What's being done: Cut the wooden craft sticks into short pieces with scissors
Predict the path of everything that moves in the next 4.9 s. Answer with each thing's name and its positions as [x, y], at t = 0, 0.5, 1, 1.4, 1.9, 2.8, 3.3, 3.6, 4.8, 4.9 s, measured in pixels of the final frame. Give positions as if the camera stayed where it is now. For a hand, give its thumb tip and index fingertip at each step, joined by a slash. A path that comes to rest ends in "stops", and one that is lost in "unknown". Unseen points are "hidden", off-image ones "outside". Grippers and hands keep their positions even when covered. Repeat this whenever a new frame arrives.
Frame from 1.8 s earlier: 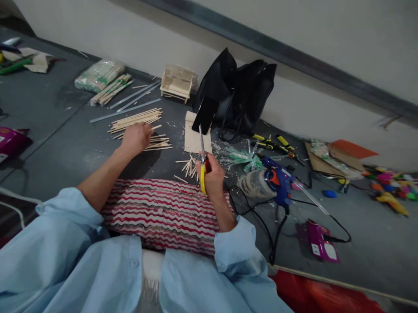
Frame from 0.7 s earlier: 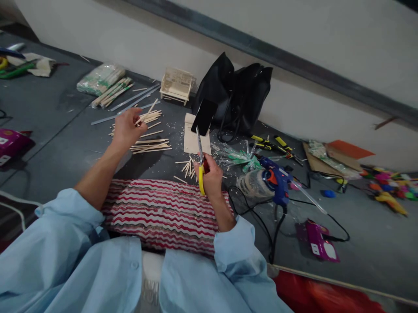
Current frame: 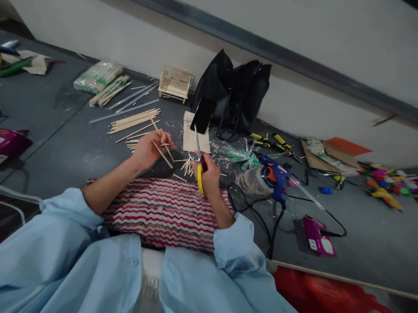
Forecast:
yellow and red handled scissors: [199, 159] [197, 159] [197, 159] [197, 159] [198, 159] [197, 159] [198, 159] [198, 159] [188, 164] [188, 165]
thin wooden stick: [162, 140] [154, 129] [157, 131] [156, 133] [159, 135] [151, 131] [147, 131] [153, 130] [179, 151] [179, 151]
short wooden stick: [163, 155] [155, 147] [157, 146] [157, 145] [159, 139] [153, 140] [150, 140] [154, 141] hidden hidden
left hand: [165, 137]/[162, 142] [170, 129]/[166, 132] [170, 131]/[166, 143] [161, 126]/[167, 140] [170, 136]/[166, 147] [153, 129]/[160, 143] [139, 111]/[150, 130] [157, 121]/[156, 135] [178, 153]/[176, 156] [179, 153]/[176, 156]
right hand: [193, 160]/[195, 152] [191, 161]/[194, 152] [191, 161]/[193, 152] [191, 161]/[193, 152] [191, 161]/[193, 152] [191, 161]/[193, 152] [191, 161]/[193, 152] [191, 161]/[194, 151] [184, 168]/[185, 154] [185, 169]/[184, 155]

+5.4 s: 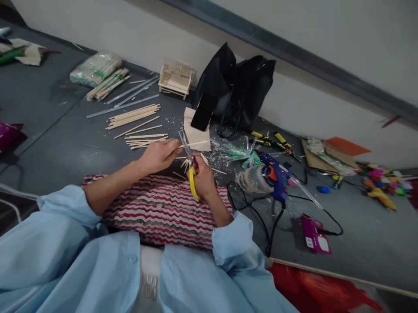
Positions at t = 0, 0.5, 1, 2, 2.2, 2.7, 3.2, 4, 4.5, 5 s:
yellow and red handled scissors: [190, 162] [190, 161] [190, 162] [191, 160] [204, 158] [205, 156] [201, 157] [208, 155] [191, 162] [191, 164]
thin wooden stick: [182, 146] [183, 145] [184, 146] [181, 142] [181, 144] [183, 157] [181, 158] [173, 148] [170, 146] [170, 148]
short wooden stick: hidden hidden hidden [172, 143] [171, 144] hidden hidden [168, 148] [165, 147] [164, 148]
left hand: [181, 149]/[179, 153] [180, 148]/[178, 152] [181, 148]/[176, 151] [177, 142]/[171, 149] [177, 144]/[171, 149] [182, 159]/[176, 162] [180, 159]/[175, 161] [182, 151]/[183, 150] [182, 149]/[178, 154] [180, 151]/[179, 155]
right hand: [191, 172]/[186, 156] [190, 171]/[187, 155] [191, 173]/[187, 158] [190, 171]/[189, 154] [194, 160]/[198, 150] [197, 157]/[198, 153] [195, 158]/[196, 154] [201, 155]/[202, 153] [185, 166]/[186, 150] [186, 167]/[186, 149]

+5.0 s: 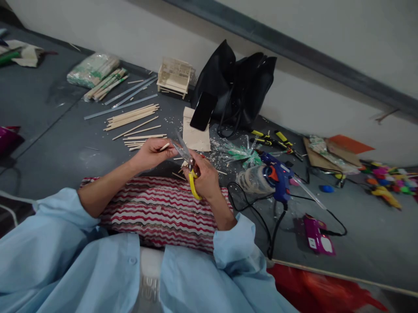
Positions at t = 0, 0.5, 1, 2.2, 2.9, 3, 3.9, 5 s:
yellow and red handled scissors: [190, 164] [190, 165] [189, 167] [197, 156] stops
thin wooden stick: [167, 149] [167, 149] [167, 149] [152, 157] stops
thin wooden stick: hidden hidden hidden hidden [161, 118] [158, 116] [159, 125] [169, 129]
short wooden stick: [162, 149] [162, 149] [162, 148] hidden [152, 132] [154, 134] [159, 129] [168, 131]
left hand: [179, 151]/[177, 155] [178, 152]/[177, 157] [179, 153]/[174, 157] [136, 128]/[134, 128] [166, 125]/[162, 122] [168, 128]/[160, 126] [170, 129]/[169, 136] [175, 132]/[170, 142]
right hand: [185, 167]/[185, 149] [187, 169]/[185, 152] [190, 172]/[185, 154] [192, 160]/[194, 152] [192, 161]/[194, 153] [192, 161]/[193, 153] [190, 163]/[191, 153] [190, 160]/[195, 148]

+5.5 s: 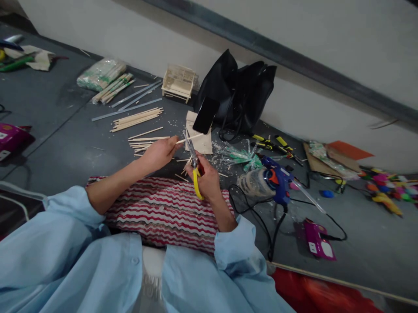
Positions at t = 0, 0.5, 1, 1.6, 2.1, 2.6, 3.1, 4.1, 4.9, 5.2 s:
yellow and red handled scissors: [194, 161] [192, 163] [193, 164] [193, 164] [193, 164] [192, 167] [192, 165] [196, 165] [206, 161] [203, 161]
thin wooden stick: [181, 141] [183, 146] [185, 147] [188, 150] [187, 151] [186, 152] [185, 151] [182, 142] [183, 162] [181, 161]
short wooden stick: hidden hidden hidden [174, 153] [174, 153] [172, 154] [174, 154] [170, 145] hidden hidden
left hand: [180, 144]/[177, 149] [180, 150]/[177, 149] [181, 149]/[178, 149] [184, 152]/[184, 157] [183, 152]/[184, 154] [187, 152]/[181, 158] [184, 152]/[184, 156] [180, 145]/[179, 149] [178, 161]/[183, 163] [178, 160]/[180, 161]
right hand: [188, 166]/[191, 150] [187, 168]/[190, 152] [194, 173]/[188, 159] [191, 175]/[189, 156] [192, 175]/[189, 158] [190, 178]/[187, 160] [190, 175]/[189, 158] [192, 172]/[192, 157] [198, 161]/[199, 155] [199, 162]/[200, 155]

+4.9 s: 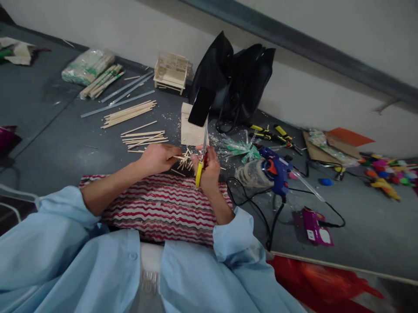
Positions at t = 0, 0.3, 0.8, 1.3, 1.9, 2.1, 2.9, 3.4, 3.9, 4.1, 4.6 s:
yellow and red handled scissors: [202, 154] [200, 154] [195, 156] [188, 161] [188, 163] [187, 162] [196, 154] [201, 152] [210, 151] [212, 151] [208, 152]
thin wooden stick: [180, 156] [177, 155] [167, 143] [165, 147] [165, 148] [165, 148] [156, 153] hidden hidden hidden hidden
left hand: [174, 156]/[180, 157] [175, 154]/[176, 156] [180, 143]/[180, 143] [179, 146]/[179, 148] [180, 147]/[179, 149] [179, 147]/[178, 149] [151, 131]/[155, 131] [168, 151]/[166, 142] [156, 134]/[157, 130] [154, 132]/[149, 123] [153, 136]/[149, 130]
right hand: [194, 154]/[196, 148] [196, 156]/[196, 148] [187, 159]/[190, 147] [182, 164]/[184, 147] [181, 165]/[184, 150] [181, 164]/[184, 150] [190, 156]/[193, 150] [193, 154]/[198, 147] [199, 150]/[203, 144] [200, 150]/[203, 144] [197, 152]/[200, 145]

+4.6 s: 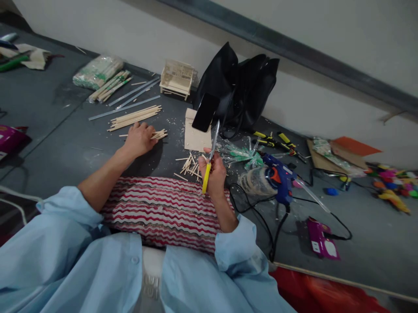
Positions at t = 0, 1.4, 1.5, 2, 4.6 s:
yellow and red handled scissors: [211, 157] [206, 157] [206, 157] [204, 158] [202, 166]
thin wooden stick: hidden [123, 129] [124, 127] [168, 153] [170, 99]
left hand: [157, 139]/[153, 134] [136, 135]/[133, 127] [137, 131]/[133, 123] [163, 151]/[166, 149] [174, 78]/[175, 87]
right hand: [200, 157]/[203, 151] [196, 159]/[199, 150] [196, 159]/[199, 150] [196, 159]/[200, 151] [196, 166]/[199, 158]

